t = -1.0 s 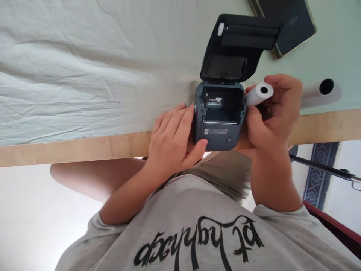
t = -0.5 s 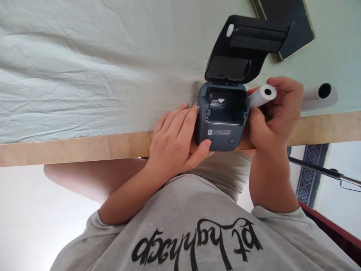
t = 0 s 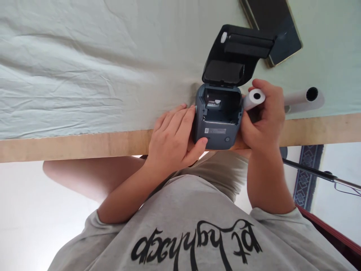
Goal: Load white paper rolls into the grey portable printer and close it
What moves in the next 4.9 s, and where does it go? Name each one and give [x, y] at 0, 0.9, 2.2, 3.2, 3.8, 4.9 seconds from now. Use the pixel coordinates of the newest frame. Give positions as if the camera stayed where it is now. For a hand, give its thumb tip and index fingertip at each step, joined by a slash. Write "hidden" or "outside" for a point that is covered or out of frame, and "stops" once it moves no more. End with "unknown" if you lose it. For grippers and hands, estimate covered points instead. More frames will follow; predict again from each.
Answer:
thick white paper roll with small core: [253, 99] [230, 98] [221, 120] hidden hidden hidden
left hand: [205, 139]/[198, 109] [205, 140]/[197, 110] [204, 146]/[207, 133] [208, 146]/[207, 112] [215, 149]/[199, 104] [218, 151]/[200, 105]
right hand: [240, 112]/[249, 84] [229, 107]/[233, 97] unknown

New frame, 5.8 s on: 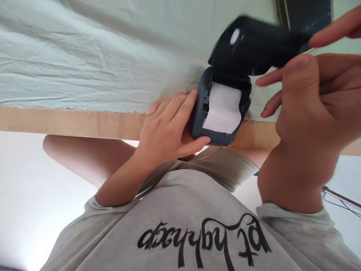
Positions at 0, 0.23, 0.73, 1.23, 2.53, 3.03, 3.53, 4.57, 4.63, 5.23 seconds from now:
grey portable printer: [221, 107] [219, 106] [218, 104] [221, 102] [220, 106] [221, 106] [228, 104] [220, 108] stops
thick white paper roll with small core: [225, 101] [223, 100] [228, 107] hidden [269, 92] stops
thin white paper roll with wide black core: [325, 98] [325, 98] [325, 98] [325, 98] [318, 101] [291, 83] [238, 134] [236, 82] [236, 82] [222, 106]
left hand: [211, 142]/[201, 93] [211, 144]/[200, 93] [212, 139]/[205, 91] [210, 135]/[203, 88] [207, 138]/[205, 89] [210, 138]/[204, 91] [209, 157]/[214, 95] [212, 122]/[211, 82] [212, 122]/[213, 83] [209, 124]/[209, 85]
right hand: [275, 74]/[263, 57] [230, 93]/[227, 90] [228, 112]/[225, 89] unknown

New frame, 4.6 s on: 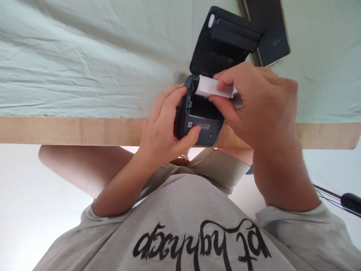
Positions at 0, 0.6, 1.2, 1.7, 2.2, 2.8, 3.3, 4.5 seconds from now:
grey portable printer: [202, 111] [202, 110] [205, 111] [210, 106] [209, 107] [210, 106] [210, 109] [208, 114]
thin white paper roll with wide black core: [215, 88] [203, 109] [207, 111] hidden hidden hidden hidden hidden
left hand: [197, 125]/[194, 89] [194, 127]/[191, 91] [193, 128]/[194, 88] [199, 130]/[204, 91] [201, 132]/[208, 97] [195, 123]/[210, 104] [195, 128]/[207, 106] [196, 131]/[204, 104]
right hand: [215, 97]/[218, 96] [206, 133]/[204, 135] [246, 80]/[261, 7] [242, 134]/[236, 146] [212, 111]/[235, 137] [210, 113]/[240, 136] [225, 116]/[234, 141] [227, 122]/[234, 140]

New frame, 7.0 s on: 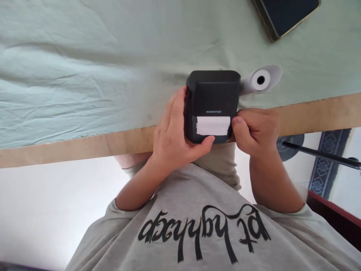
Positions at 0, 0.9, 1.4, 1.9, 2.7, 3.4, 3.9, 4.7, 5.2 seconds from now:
grey portable printer: [212, 106] [213, 106] [213, 109] [214, 108] [213, 108] [213, 108] [216, 108] [223, 107] [216, 109]
thin white paper roll with wide black core: hidden hidden hidden hidden hidden hidden hidden [230, 101] [221, 101]
left hand: [214, 138]/[195, 87] [209, 148]/[193, 97] [209, 143]/[192, 98] [160, 130]/[149, 109] [154, 124]/[151, 108] [150, 122]/[160, 128] [208, 120]/[219, 85] [235, 60]/[216, 70] [204, 101]/[202, 102]
right hand: [234, 116]/[251, 137] [236, 115]/[242, 127] [237, 117]/[241, 127] [243, 117]/[244, 132] [241, 117]/[246, 133] [242, 116]/[246, 132] [244, 115]/[243, 130] [247, 114]/[243, 129] [244, 114]/[242, 130]

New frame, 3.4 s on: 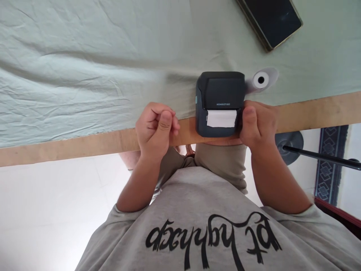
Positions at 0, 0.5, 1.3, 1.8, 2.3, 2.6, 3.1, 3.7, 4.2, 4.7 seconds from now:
grey portable printer: [220, 104] [223, 103] [231, 99] [223, 104] [222, 103] [221, 103] [221, 104] [223, 104] [221, 106] [218, 107]
thin white paper roll with wide black core: hidden hidden [238, 92] [228, 97] [157, 38] [164, 74] [173, 70] [168, 75] stops
left hand: [169, 110]/[175, 120] [217, 113]/[226, 82] [243, 57]/[226, 68] [211, 99]/[211, 98] [174, 28]/[158, 17] [167, 65]/[158, 65] [191, 83]/[170, 52] [207, 126]/[192, 95] [207, 128]/[210, 109] [203, 127]/[205, 110]
right hand: [247, 107]/[250, 126] [249, 106]/[248, 124] [251, 106]/[247, 123] [248, 106]/[246, 124] [253, 106]/[246, 124] [252, 107]/[246, 125] [251, 107]/[247, 125] [254, 106]/[255, 110] [240, 95]/[252, 69] [247, 100]/[255, 76]

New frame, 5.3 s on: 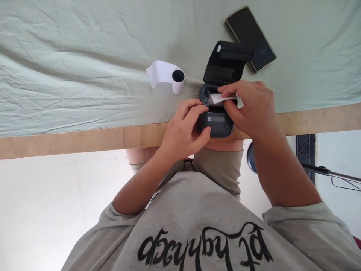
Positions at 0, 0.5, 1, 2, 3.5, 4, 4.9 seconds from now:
thick white paper roll with small core: [222, 98] [220, 105] [219, 109] hidden hidden hidden hidden
left hand: [206, 128]/[209, 111] [218, 115]/[209, 87] [213, 120]/[205, 75] [211, 103]/[203, 87] [210, 103]/[204, 87] [210, 103]/[204, 87] [214, 125]/[203, 95]
right hand: [227, 101]/[221, 98] [221, 134]/[219, 125] [254, 76]/[267, 38] [243, 62]/[261, 28] [253, 57]/[256, 33] [257, 51]/[251, 33] [234, 105]/[235, 102]

